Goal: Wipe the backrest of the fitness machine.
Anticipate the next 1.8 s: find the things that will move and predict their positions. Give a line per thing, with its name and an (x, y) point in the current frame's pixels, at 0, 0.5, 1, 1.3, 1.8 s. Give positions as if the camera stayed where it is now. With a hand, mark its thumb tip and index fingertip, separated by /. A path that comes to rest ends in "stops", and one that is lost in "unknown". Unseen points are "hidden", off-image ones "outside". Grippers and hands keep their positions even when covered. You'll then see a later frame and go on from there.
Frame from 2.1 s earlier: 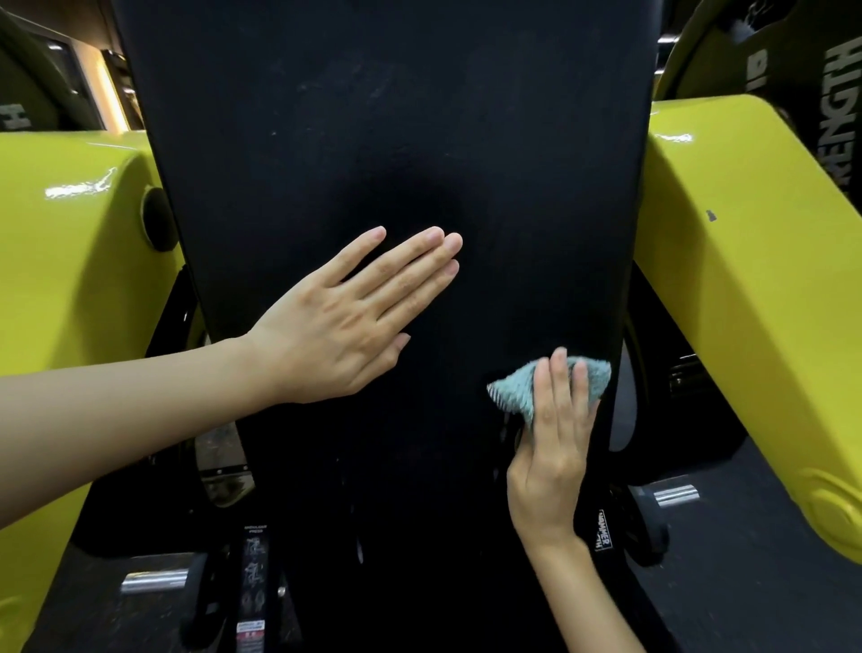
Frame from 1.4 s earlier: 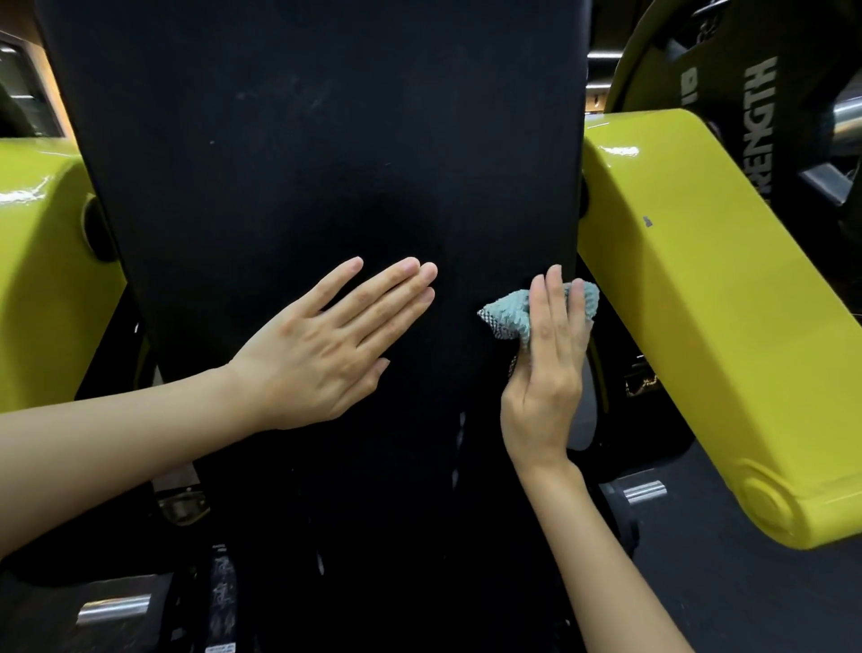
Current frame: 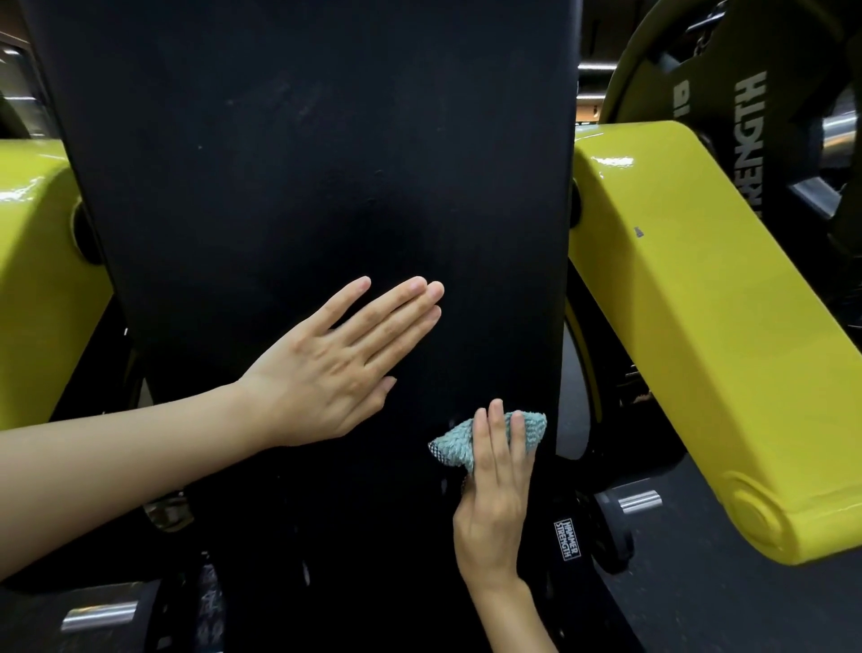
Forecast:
light blue cleaning cloth: (489, 439) (529, 345) (502, 436) (526, 393) (373, 459)
left hand: (397, 364)/(433, 294) (403, 369)/(440, 298) (405, 375)/(444, 305) (404, 380)/(449, 317) (368, 384)/(426, 341)
right hand: (482, 460)/(489, 406) (523, 365)/(537, 318) (489, 454)/(508, 402) (508, 411)/(540, 366) (359, 479)/(370, 428)

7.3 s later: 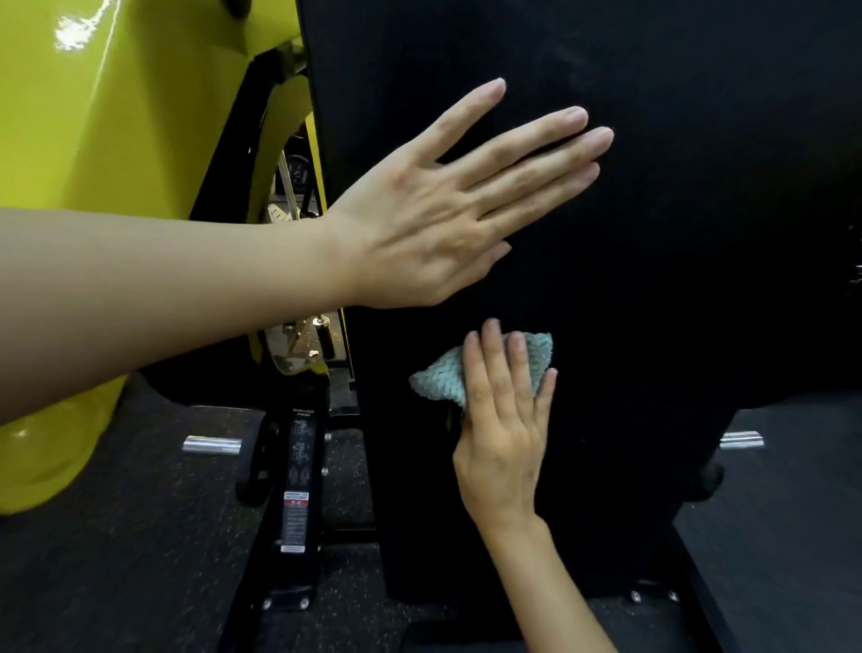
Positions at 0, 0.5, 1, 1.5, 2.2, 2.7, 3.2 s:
light blue cleaning cloth: (485, 369) (746, 306) (608, 411) (721, 302) (761, 262) (699, 406) (745, 258)
left hand: (542, 242)/(623, 183) (552, 258)/(627, 173) (563, 265)/(638, 178) (561, 270)/(635, 184) (561, 278)/(634, 193) (559, 278)/(634, 196) (559, 283)/(633, 201)
right hand: (485, 386)/(492, 332) (712, 344)/(774, 272) (598, 431)/(620, 373) (679, 318)/(736, 266) (735, 273)/(782, 218) (666, 413)/(709, 371) (712, 270)/(764, 216)

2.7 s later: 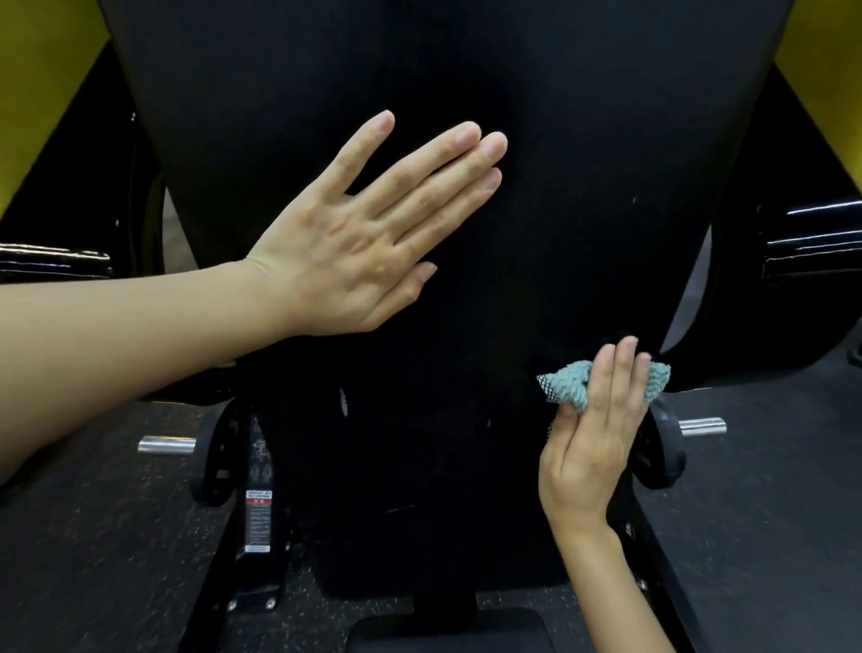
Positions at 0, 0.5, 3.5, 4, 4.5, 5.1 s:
light blue cleaning cloth: (605, 382) (626, 222) hidden hidden hidden (431, 434)
right hand: (574, 391)/(614, 347) (595, 236)/(642, 176) unknown

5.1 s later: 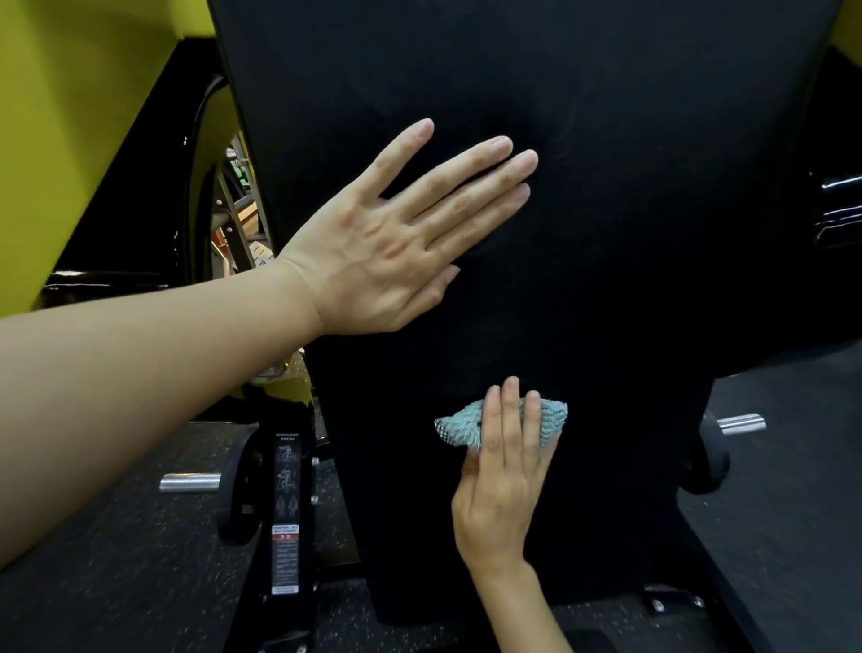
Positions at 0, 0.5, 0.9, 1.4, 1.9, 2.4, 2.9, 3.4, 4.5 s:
light blue cleaning cloth: (502, 423) (669, 372) (525, 374) (634, 312) (623, 405) (666, 372) (629, 439) (687, 339) (661, 357)
left hand: (455, 253)/(523, 170) (473, 265)/(531, 177) (484, 280)/(540, 192) (504, 300)/(560, 211) (539, 342)/(590, 265) (553, 357)/(604, 281) (554, 359)/(603, 284) (550, 356)/(602, 285) (523, 420)/(565, 364)
right hand: (482, 437)/(502, 386) (643, 384)/(687, 337) (490, 385)/(528, 331) (596, 325)/(654, 272) (600, 408)/(640, 365) (641, 383)/(685, 336) (605, 444)/(636, 396) (667, 349)/(702, 296) (643, 365)/(674, 313)

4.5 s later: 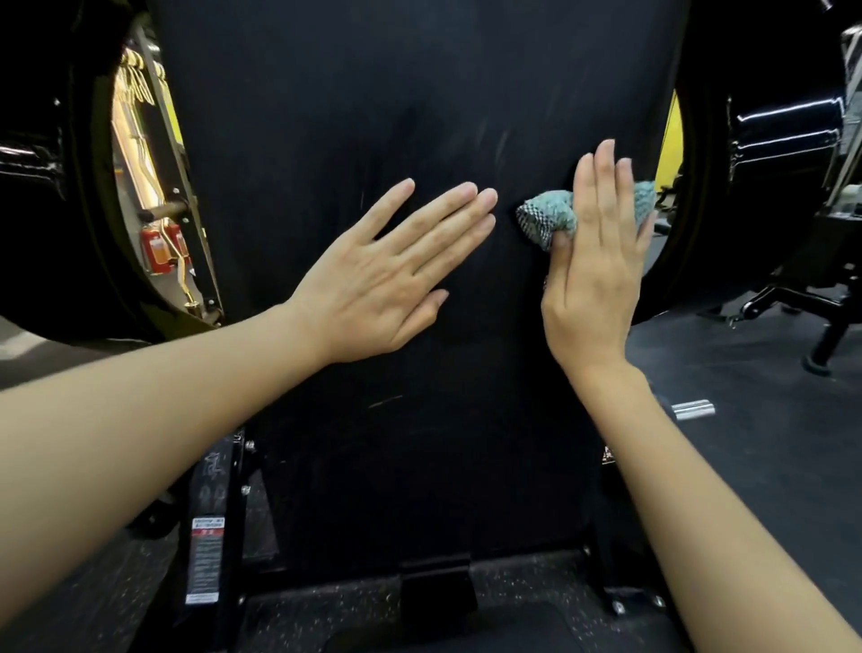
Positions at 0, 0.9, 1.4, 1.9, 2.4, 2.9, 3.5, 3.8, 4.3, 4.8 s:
light blue cleaning cloth: (587, 213) (519, 336) (487, 366) (447, 437) (446, 319) (386, 416) (380, 350) (301, 438) (400, 282) (282, 426)
left hand: (444, 279)/(486, 203) (410, 336)/(452, 271) (402, 349)/(442, 285) (371, 354)/(420, 299) (370, 350)/(411, 288) (362, 357)/(407, 299) (324, 331)/(369, 272) (319, 326)/(371, 274) (310, 311)/(355, 247) (309, 310)/(355, 248)
right hand: (570, 222)/(598, 161) (501, 349)/(518, 293) (468, 385)/(484, 329) (433, 449)/(440, 398) (422, 331)/(451, 269) (365, 432)/(383, 377) (343, 374)/(380, 311) (288, 461)/(273, 407) (370, 298)/(411, 232) (273, 449)/(261, 398)

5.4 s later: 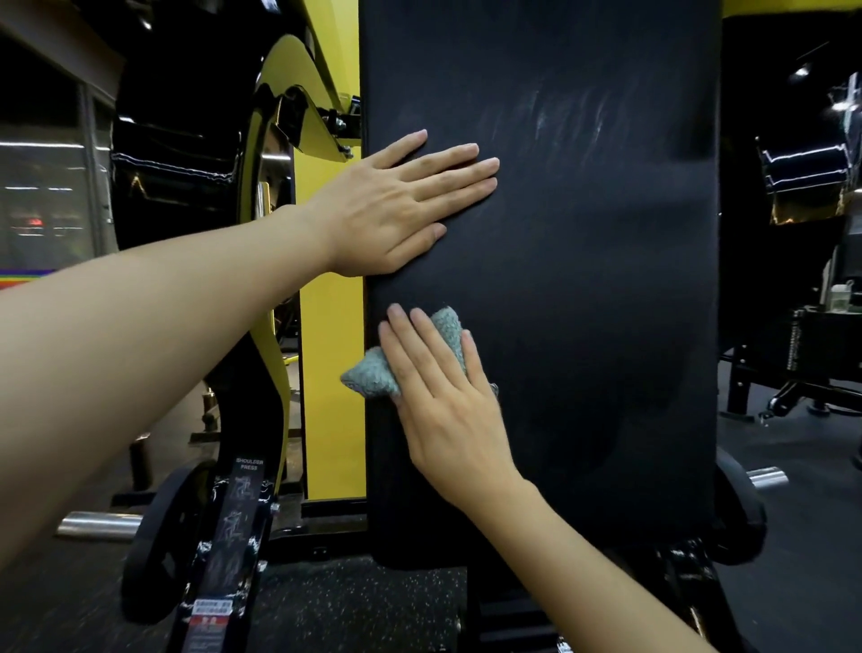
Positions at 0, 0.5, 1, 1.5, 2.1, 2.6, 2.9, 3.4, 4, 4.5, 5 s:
light blue cleaning cloth: (409, 357) (569, 320) (396, 393) (548, 361) (503, 387) (575, 390) (570, 398) (623, 392) (653, 378) (676, 393) (682, 342)
left hand: (445, 219)/(488, 172) (456, 242)/(496, 191) (460, 245)/(499, 191) (462, 251)/(503, 196) (468, 260)/(507, 206) (482, 278)/(521, 221) (498, 294)/(537, 237) (517, 307)/(557, 252) (531, 313)/(570, 259) (537, 316)/(577, 263) (542, 318)/(583, 265)
right hand: (404, 381)/(393, 319) (541, 340)/(569, 289) (396, 419)/(381, 355) (523, 380)/(545, 327) (498, 410)/(493, 350) (552, 408)/(574, 354) (563, 420)/(561, 364) (602, 409)/(621, 357) (643, 392)/(649, 341) (654, 413)/(670, 358) (673, 352)/(682, 300)

